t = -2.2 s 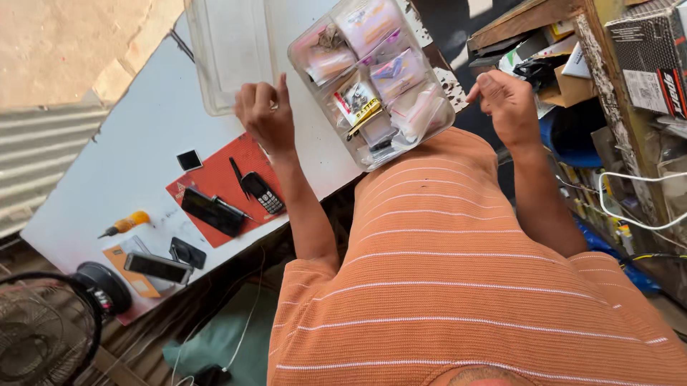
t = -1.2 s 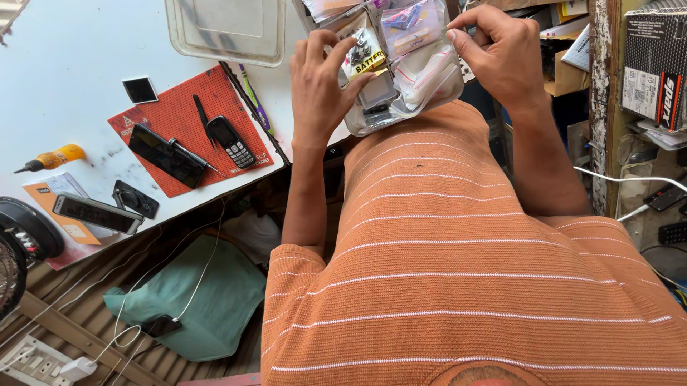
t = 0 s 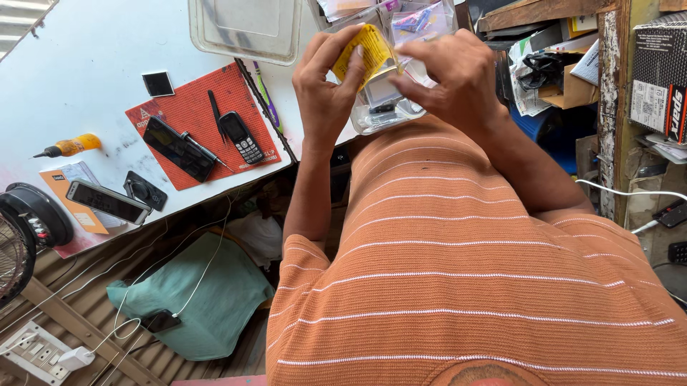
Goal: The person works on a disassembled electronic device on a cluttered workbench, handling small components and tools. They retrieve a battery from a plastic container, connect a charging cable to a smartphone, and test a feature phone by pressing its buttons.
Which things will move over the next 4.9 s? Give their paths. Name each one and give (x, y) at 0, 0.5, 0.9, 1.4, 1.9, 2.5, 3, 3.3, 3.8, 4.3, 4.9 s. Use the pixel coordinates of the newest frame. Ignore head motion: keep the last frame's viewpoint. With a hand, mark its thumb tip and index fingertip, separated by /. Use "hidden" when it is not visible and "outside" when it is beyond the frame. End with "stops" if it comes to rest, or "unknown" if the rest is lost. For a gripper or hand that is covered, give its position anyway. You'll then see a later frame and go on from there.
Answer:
yellow battery packet: (363, 56) (372, 44) (392, 80) (358, 78) (412, 63) (392, 54) (391, 47) (392, 47) (361, 32) (381, 39) (385, 36)
left hand: (355, 55)/(351, 33) (400, 76)/(390, 79) (387, 90)/(389, 95) (391, 82)/(377, 82) (421, 89)/(394, 30) (418, 70)/(373, 19) (419, 65)/(370, 15) (415, 64)/(374, 12) (385, 71)/(356, 8) (400, 96)/(373, 7) (412, 59)/(358, 10)
right hand: (396, 74)/(409, 54) (397, 77)/(409, 73) (399, 90)/(408, 91) (399, 76)/(404, 58) (420, 63)/(425, 56) (412, 18)/(396, 11) (408, 25)/(394, 19) (401, 35)/(389, 21) (436, 6)/outside (415, 11)/(390, 9) (427, 5)/outside

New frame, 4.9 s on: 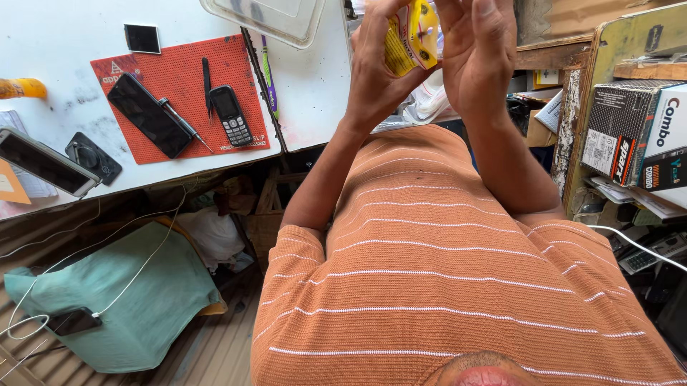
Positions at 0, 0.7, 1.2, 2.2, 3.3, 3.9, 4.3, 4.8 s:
clear plastic parts container: (413, 70) (413, 70) (413, 70) (413, 70) (413, 70) (413, 70) (422, 50) (414, 45)
translucent plastic lid: (264, 16) (264, 16) (264, 16) (264, 16) (275, 20) (398, 22) (421, 39) (418, 39)
yellow battery packet: (412, 39) (402, 28) (410, 34) (381, 47) (379, 47) hidden hidden hidden
left hand: (440, 64)/(405, 2) (380, 24)/(401, 11) (393, 22)/(396, 10) (359, 25)/(366, 9) (306, 51)/(298, 37) (325, 81)/(321, 76) (378, 139)/(359, 112) outside
right hand: (486, 8)/outside (430, 18)/outside (432, 18)/(434, 5) (406, 15)/(403, 15) unknown

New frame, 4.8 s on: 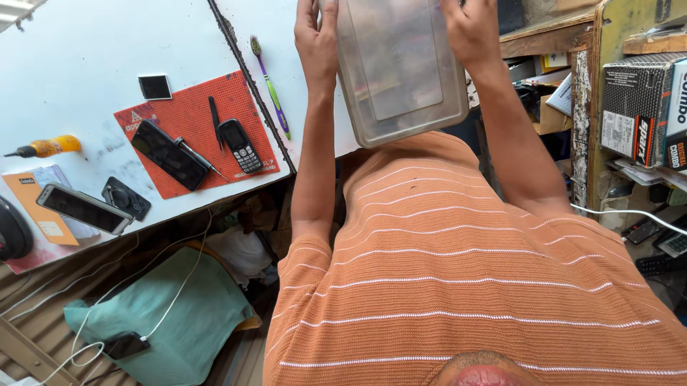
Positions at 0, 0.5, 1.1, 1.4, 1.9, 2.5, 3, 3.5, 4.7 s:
clear plastic parts container: (400, 62) (425, 95) (453, 131) (463, 207) (473, 218) hidden hidden hidden hidden
translucent plastic lid: (400, 59) (418, 88) (437, 119) (460, 203) (474, 217) hidden hidden hidden hidden
left hand: (332, 2)/outside (326, 18)/outside (392, 183)/(381, 172) (418, 240)/(413, 227) (375, 214)/(368, 199) (378, 212)/(372, 197) (360, 223)/(358, 211) (312, 269)/(321, 259) (373, 284)/(376, 274)

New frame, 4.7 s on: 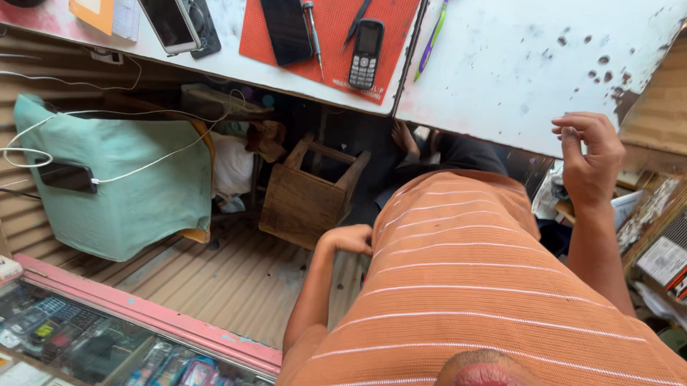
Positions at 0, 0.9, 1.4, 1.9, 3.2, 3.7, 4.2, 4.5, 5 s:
black smartphone with blue back: (287, 27) (287, 27) (293, 32) (214, 54) (262, 167) (289, 180) (291, 173) (306, 175) (313, 162)
left hand: (376, 262)/(382, 255) (332, 140)/(333, 137) (296, 31)/(274, 32) (218, 85)/(226, 70) (165, 129)/(165, 127) unknown
right hand: (570, 134)/(560, 132) (551, 100)/(539, 98) (549, 64)/(540, 63) (272, 70)/(256, 52) (265, 191)/(266, 171) (288, 201)/(292, 187) (288, 192)/(294, 173) (301, 193)/(310, 175) (308, 180)/(318, 165)

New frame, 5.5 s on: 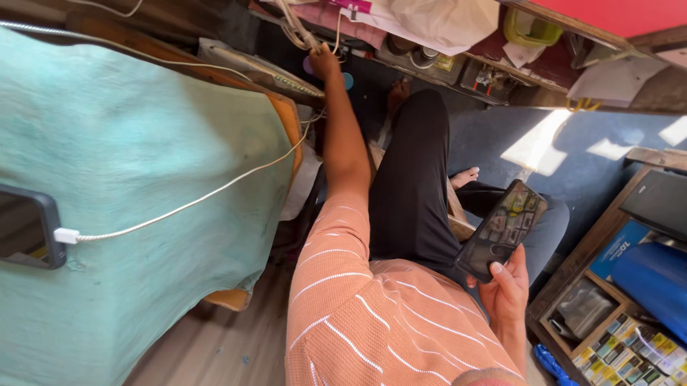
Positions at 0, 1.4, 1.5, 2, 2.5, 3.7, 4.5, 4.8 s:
black smartphone with blue back: (501, 231) (491, 220) (491, 219) (487, 219) (476, 210) (435, 118) (441, 138) (435, 138)
bunch of white charging cables: (298, 28) (325, 37) (315, 35) (334, 44) (375, 97) (468, 174) stops
left hand: (321, 30)/(317, 35) (345, 30)/(336, 27) (336, 30)/(329, 30) (343, 36)/(351, 38) (361, 83)/(376, 83) (424, 141)/(426, 134) (419, 136)/(426, 133) (414, 138)/(421, 132)
right hand: (495, 264)/(501, 235) (487, 248)/(494, 223) (488, 246)/(497, 221) (483, 248)/(492, 222) (462, 231)/(469, 208) (493, 182)/(518, 163) (509, 193)/(549, 168) (501, 184)/(497, 171)

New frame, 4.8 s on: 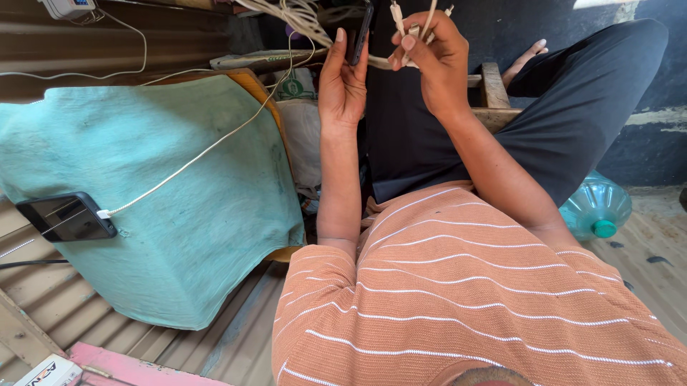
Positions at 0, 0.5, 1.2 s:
black smartphone with blue back: (361, 30) (360, 33) (327, 30)
bunch of white charging cables: (410, 45) (411, 52) (394, 51)
left hand: (337, 41)/(344, 32) (336, 37)/(344, 27) (336, 42)/(322, 30)
right hand: (408, 36)/(403, 25) (386, 52)/(393, 45) (378, 55)/(386, 49)

